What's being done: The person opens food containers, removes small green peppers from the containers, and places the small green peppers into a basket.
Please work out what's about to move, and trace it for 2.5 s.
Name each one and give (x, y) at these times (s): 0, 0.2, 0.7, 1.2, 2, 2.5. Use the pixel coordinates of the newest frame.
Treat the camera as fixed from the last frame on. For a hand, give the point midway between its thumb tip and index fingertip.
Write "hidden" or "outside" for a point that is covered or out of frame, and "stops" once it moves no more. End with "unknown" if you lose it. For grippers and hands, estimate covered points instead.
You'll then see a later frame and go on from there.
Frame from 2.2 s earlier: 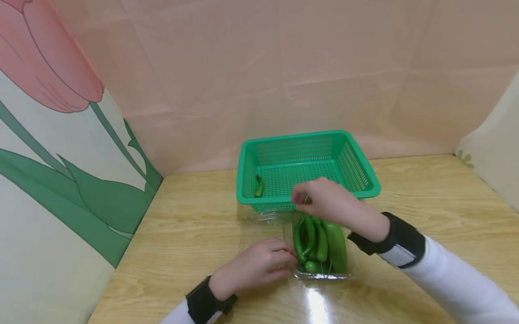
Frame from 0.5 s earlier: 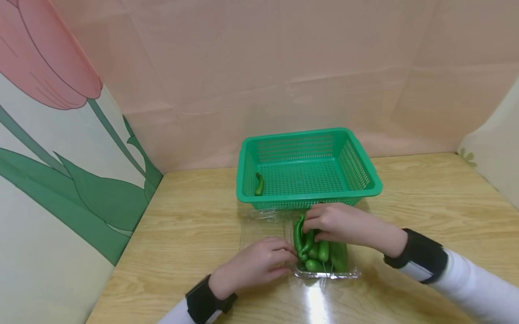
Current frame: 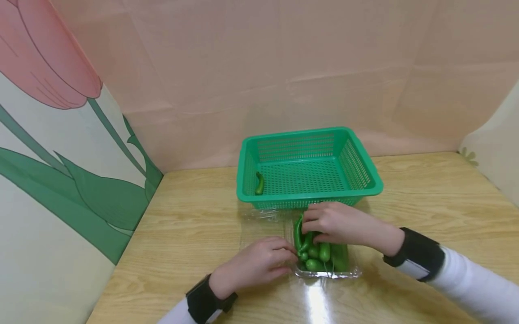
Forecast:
small curved green pepper: (308, 239) (307, 238) (303, 231) (301, 222) (293, 191) (282, 166)
right hand: (322, 238) (321, 237) (317, 229) (317, 222) (309, 194) (297, 168)

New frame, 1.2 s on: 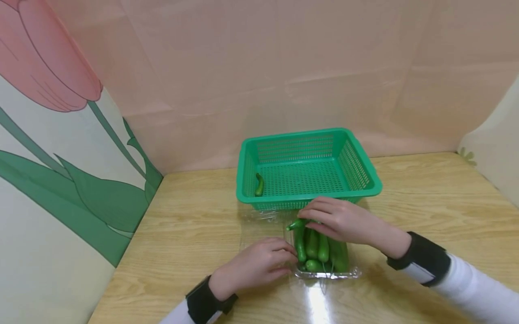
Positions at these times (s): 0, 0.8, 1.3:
small curved green pepper: (301, 222) (292, 191) (282, 167)
right hand: (316, 222) (308, 195) (296, 168)

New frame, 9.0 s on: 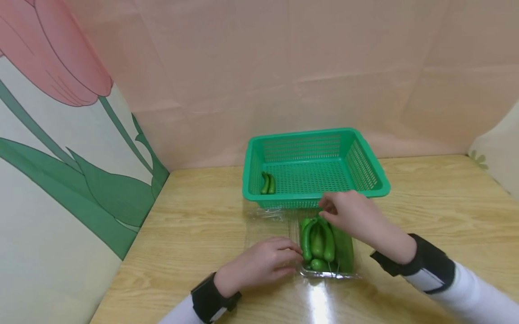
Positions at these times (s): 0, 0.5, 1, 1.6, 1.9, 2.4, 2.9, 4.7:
small tapered green pepper: (329, 240) (329, 240) (329, 242) (331, 243) (330, 243) (329, 244) (334, 241) (332, 222)
right hand: (333, 213) (340, 227) (341, 233) (338, 235) (337, 235) (336, 236) (339, 232) (340, 212)

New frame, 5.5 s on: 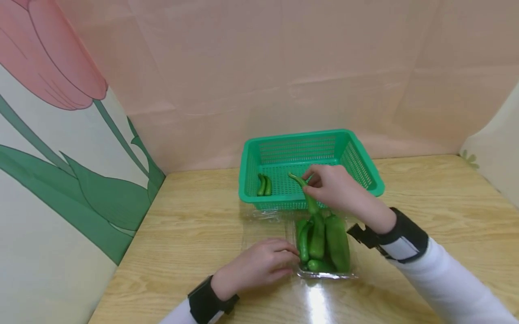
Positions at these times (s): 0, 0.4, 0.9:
small tapered green pepper: (310, 196) (294, 179) (287, 164)
right hand: (317, 185) (302, 170) (296, 157)

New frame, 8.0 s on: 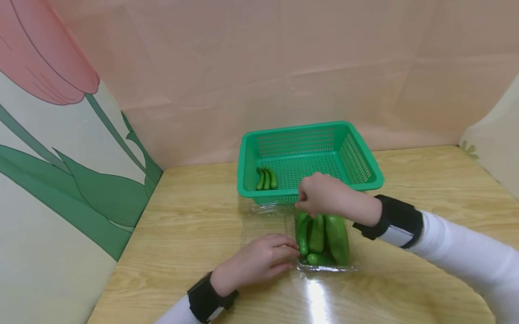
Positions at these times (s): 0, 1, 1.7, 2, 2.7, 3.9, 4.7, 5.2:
slender curved green pepper: (302, 234) (302, 234) (301, 236) (301, 235) (301, 236) (301, 234) (299, 230) (298, 213)

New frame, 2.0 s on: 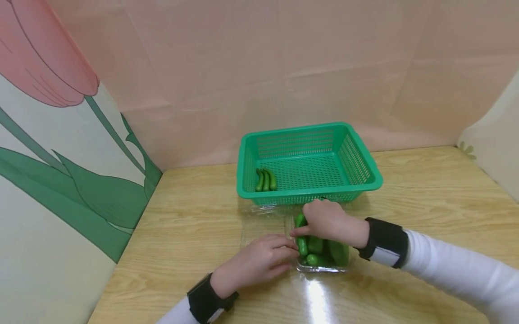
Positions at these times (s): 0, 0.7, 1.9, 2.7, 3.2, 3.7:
slender curved green pepper: (301, 236) (301, 237) (301, 234) (299, 231) (297, 214) (287, 183)
right hand: (316, 230) (316, 231) (313, 232) (310, 224) (307, 205) (299, 180)

